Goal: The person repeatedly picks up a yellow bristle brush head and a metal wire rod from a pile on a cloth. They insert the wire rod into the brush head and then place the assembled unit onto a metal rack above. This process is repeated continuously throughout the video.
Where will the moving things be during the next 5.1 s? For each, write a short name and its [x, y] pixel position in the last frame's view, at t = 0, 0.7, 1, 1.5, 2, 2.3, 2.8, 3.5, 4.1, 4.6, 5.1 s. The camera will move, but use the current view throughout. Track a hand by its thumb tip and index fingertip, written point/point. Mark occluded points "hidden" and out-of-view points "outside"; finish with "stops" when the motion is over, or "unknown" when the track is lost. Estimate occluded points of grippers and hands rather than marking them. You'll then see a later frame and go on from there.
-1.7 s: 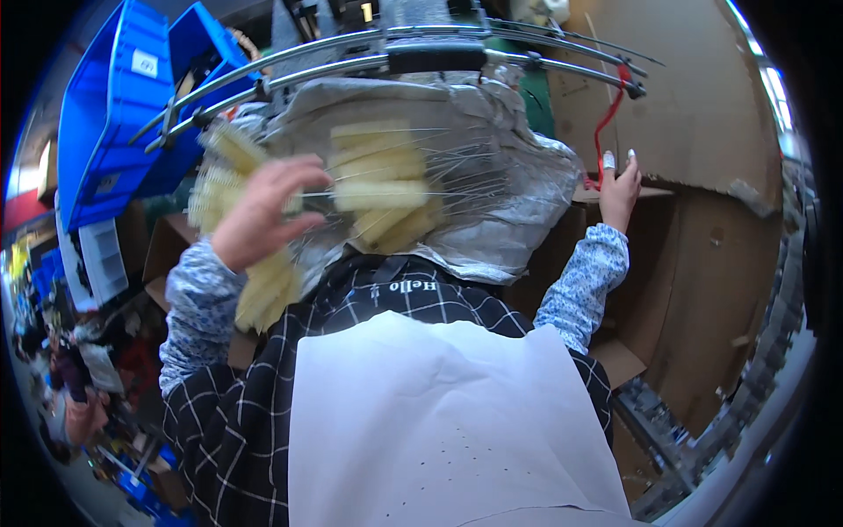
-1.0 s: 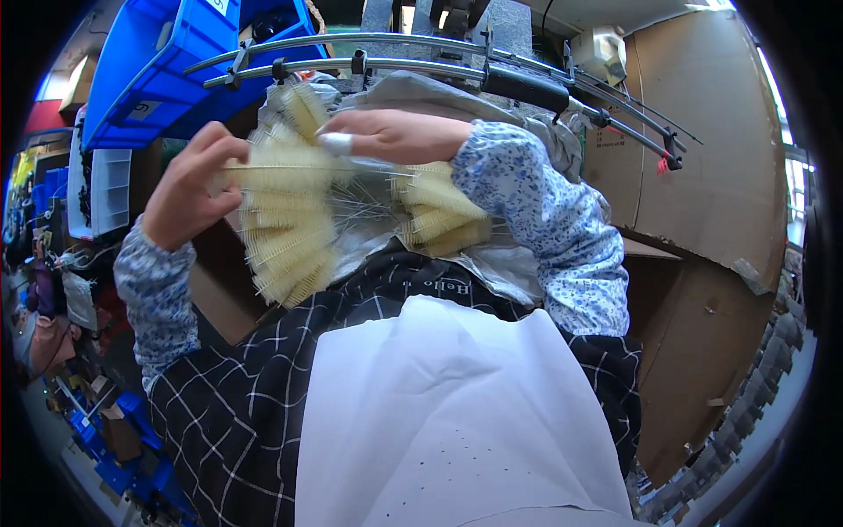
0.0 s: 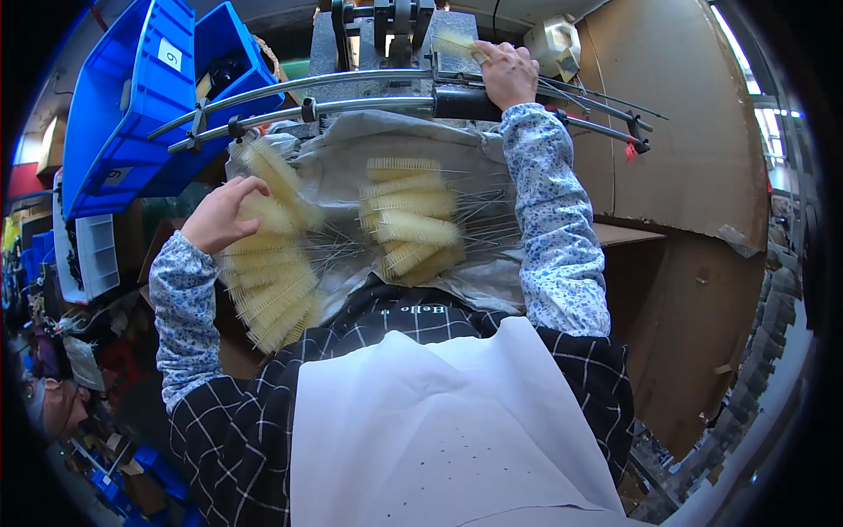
yellow bristle brush: [456, 46] [455, 37] [465, 42] [416, 40] [390, 36] [463, 39] [449, 111] [410, 185] stops
yellow bristle brush: [266, 212] [217, 190] [169, 211] [171, 222] [175, 200] [179, 178] [336, 142] [448, 44] [454, 35] [441, 37] [366, 34]
yellow bristle brush: hidden hidden hidden hidden hidden hidden hidden [281, 203] [253, 198] [174, 198] [182, 180]
left hand: [257, 217]/[260, 194] [175, 198]/[171, 168] [128, 217]/[113, 195] [108, 230]/[93, 206] [108, 211]/[98, 169] [106, 183]/[102, 145] [272, 119]/[283, 83] [279, 219]/[282, 186] [221, 210]/[234, 178] [128, 218]/[124, 171] [131, 201]/[125, 150]
right hand: [487, 61]/[479, 43] [486, 48]/[473, 27] [508, 64]/[516, 46] [459, 58]/[461, 40] [442, 56]/[444, 38] [512, 53]/[511, 45] [529, 110]/[514, 96] [473, 55]/[459, 38] [481, 48]/[484, 26] [488, 58]/[491, 40] [414, 50]/[417, 38]

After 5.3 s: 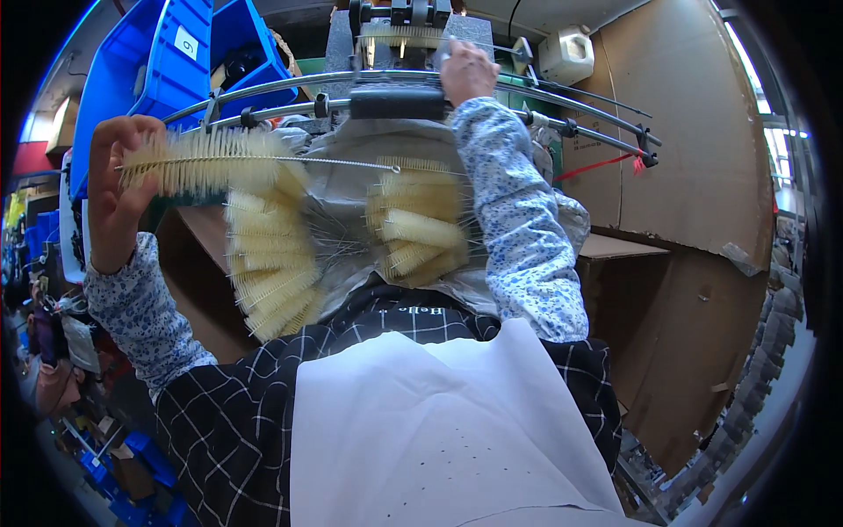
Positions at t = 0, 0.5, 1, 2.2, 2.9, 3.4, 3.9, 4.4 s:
yellow bristle brush: [399, 37] [482, 43] [413, 159] stops
yellow bristle brush: [204, 161] [266, 135] [369, 146] [458, 43] [460, 46] [458, 40] [476, 44] [444, 39]
yellow bristle brush: hidden hidden hidden [236, 186] hidden hidden [315, 139] [171, 185]
left hand: [146, 182]/[140, 134] [197, 154]/[198, 114] [358, 158]/[368, 121] [194, 192]/[200, 167] [445, 113]/[424, 106] [450, 112]/[426, 107] [339, 104]/[326, 92] [146, 149]/[139, 142]
right hand: [451, 58]/[454, 46] [543, 59]/[540, 54] [407, 161]/[397, 136] [483, 49]/[468, 37] [473, 49]/[468, 41] [479, 46]/[466, 36] [516, 72]/[526, 52] [486, 62]/[489, 47]

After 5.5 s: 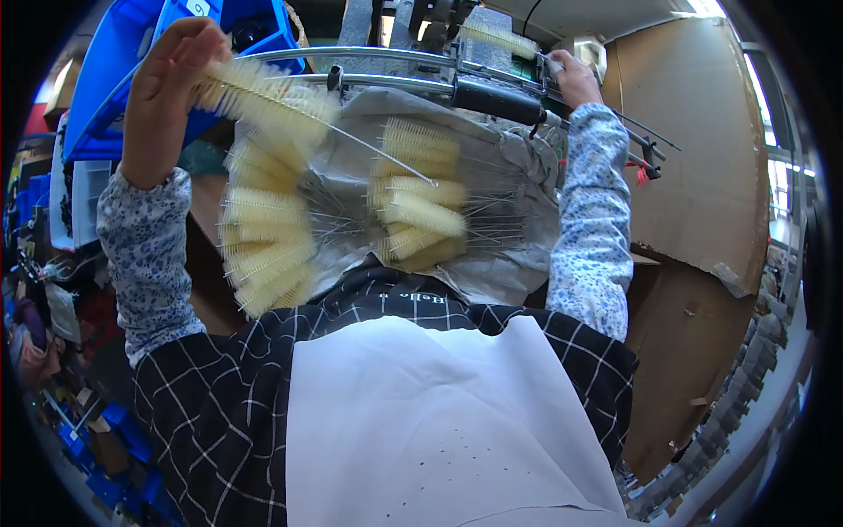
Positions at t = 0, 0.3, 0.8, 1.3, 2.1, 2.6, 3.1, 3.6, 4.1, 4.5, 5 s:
yellow bristle brush: [501, 38] [546, 48] [395, 175] stops
yellow bristle brush: [263, 103] [293, 121] [376, 130] [488, 45] [495, 39] [481, 34] [399, 18] [491, 37] [519, 54] [418, 140] [418, 140]
yellow bristle brush: hidden hidden hidden [272, 211] [191, 171] [165, 169] [182, 160] [195, 117] [313, 97] [447, 57] [484, 38]
left hand: [198, 47]/[217, 34] [244, 44]/[265, 37] [366, 135]/[361, 88] [254, 224]/[260, 191] [146, 183]/[142, 146] [109, 189]/[108, 149] [122, 169]/[121, 131] [119, 152]/[119, 106] [249, 96]/[263, 54] [327, 120]/[336, 70] [268, 152]/[278, 130]
right hand: [558, 64]/[555, 55] [598, 89]/[592, 80] [423, 138]/[412, 118] [518, 63]/[509, 42] [530, 63]/[544, 41] [519, 62]/[524, 47] [443, 40]/[450, 31] [529, 61]/[533, 51] [575, 88]/[566, 79] [475, 81]/[464, 59] [510, 57]/[504, 43]

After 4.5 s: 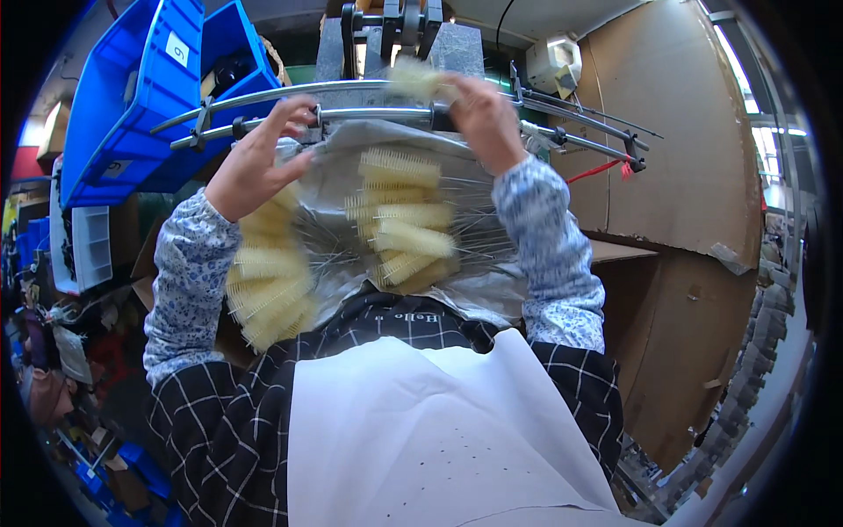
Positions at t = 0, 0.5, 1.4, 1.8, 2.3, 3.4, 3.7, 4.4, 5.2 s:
yellow bristle brush: [421, 82] [457, 57] [465, 53] [437, 50] [387, 47] [397, 191] stops
yellow bristle brush: hidden [273, 191] [193, 198] [181, 204] [195, 188] [379, 148] [463, 59] [452, 53] [426, 52]
yellow bristle brush: hidden hidden hidden hidden hidden hidden [262, 185] [256, 171] [189, 160]
left hand: [311, 157]/[315, 108] [260, 191]/[268, 169] [166, 202]/[165, 163] [152, 207]/[146, 170] [156, 196]/[153, 157] [376, 151]/[367, 125] [255, 189]/[246, 166] [223, 168]/[227, 141] [150, 170]/[144, 143]
right hand: [450, 102]/[438, 82] [484, 72]/[477, 59] [504, 76]/[512, 60] [479, 73]/[483, 57] [432, 67]/[434, 57] [415, 161]/[407, 140] [483, 74]/[476, 59] [471, 58]/[458, 41] [466, 72]/[469, 58]

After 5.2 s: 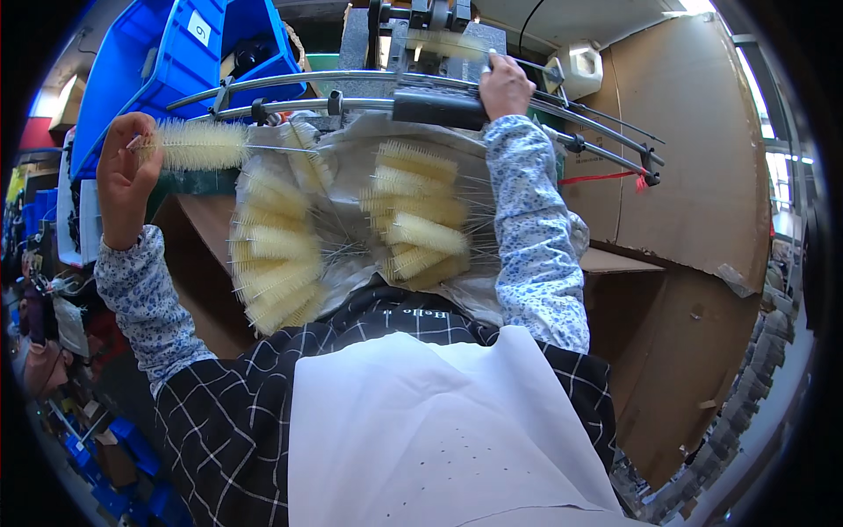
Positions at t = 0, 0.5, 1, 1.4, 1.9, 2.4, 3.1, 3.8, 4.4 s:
yellow bristle brush: [448, 46] [419, 38] [496, 51] [408, 197] stops
yellow bristle brush: [195, 145] [199, 137] [264, 104] [417, 114] [475, 59] [471, 54] [483, 52] [399, 37] [488, 51]
yellow bristle brush: [277, 195] [277, 195] [277, 195] [274, 196] [272, 198] [262, 175] [219, 174] [192, 155] [210, 129]
left hand: [154, 153]/[149, 125] [150, 147]/[145, 120] [182, 106]/[185, 72] [368, 128]/[371, 94] [252, 207]/[261, 175] [241, 177]/[248, 149] [183, 179]/[185, 140] [149, 153]/[143, 117] [158, 131]/[156, 100]
right hand: [487, 69]/[491, 55] [471, 66]/[473, 54] [553, 70]/[551, 66] [474, 144]/[460, 122] [505, 76]/[498, 59] [493, 69]/[488, 54] [525, 77]/[538, 57] [444, 60]/[450, 48] [540, 67]/[541, 63]

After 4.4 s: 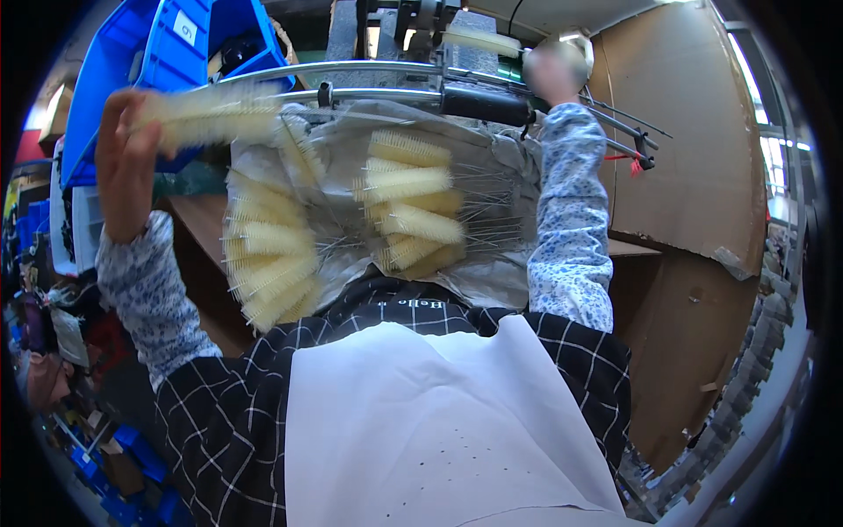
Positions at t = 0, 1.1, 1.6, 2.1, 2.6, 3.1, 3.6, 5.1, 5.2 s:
yellow bristle brush: [482, 42] [411, 150] stops
yellow bristle brush: [211, 116] [467, 48] [465, 47] [479, 43] [431, 36] [424, 32] [491, 43] [427, 128] [427, 128]
yellow bristle brush: [267, 202] [271, 200] [261, 178] [188, 157] [165, 166] [190, 153] [219, 132] [472, 41] [477, 40]
yellow bristle brush: hidden hidden hidden [270, 196] [270, 196] [270, 196] [270, 196] [263, 183] [260, 168]
left hand: [158, 119]/[156, 89] [257, 212]/[254, 185] [232, 180]/[242, 156] [130, 169]/[129, 139] [103, 170]/[102, 142] [127, 151]/[127, 122] [149, 126]/[154, 95] [234, 188]/[249, 167] [229, 172]/[245, 150]
right hand: [534, 57]/[535, 53] [499, 62]/[487, 46] [492, 57]/[481, 41] [518, 69]/[532, 51] [478, 59]/[482, 48] [472, 58]/[472, 47] [546, 59]/[546, 51] [497, 53]/[481, 36] [495, 51]/[485, 31]

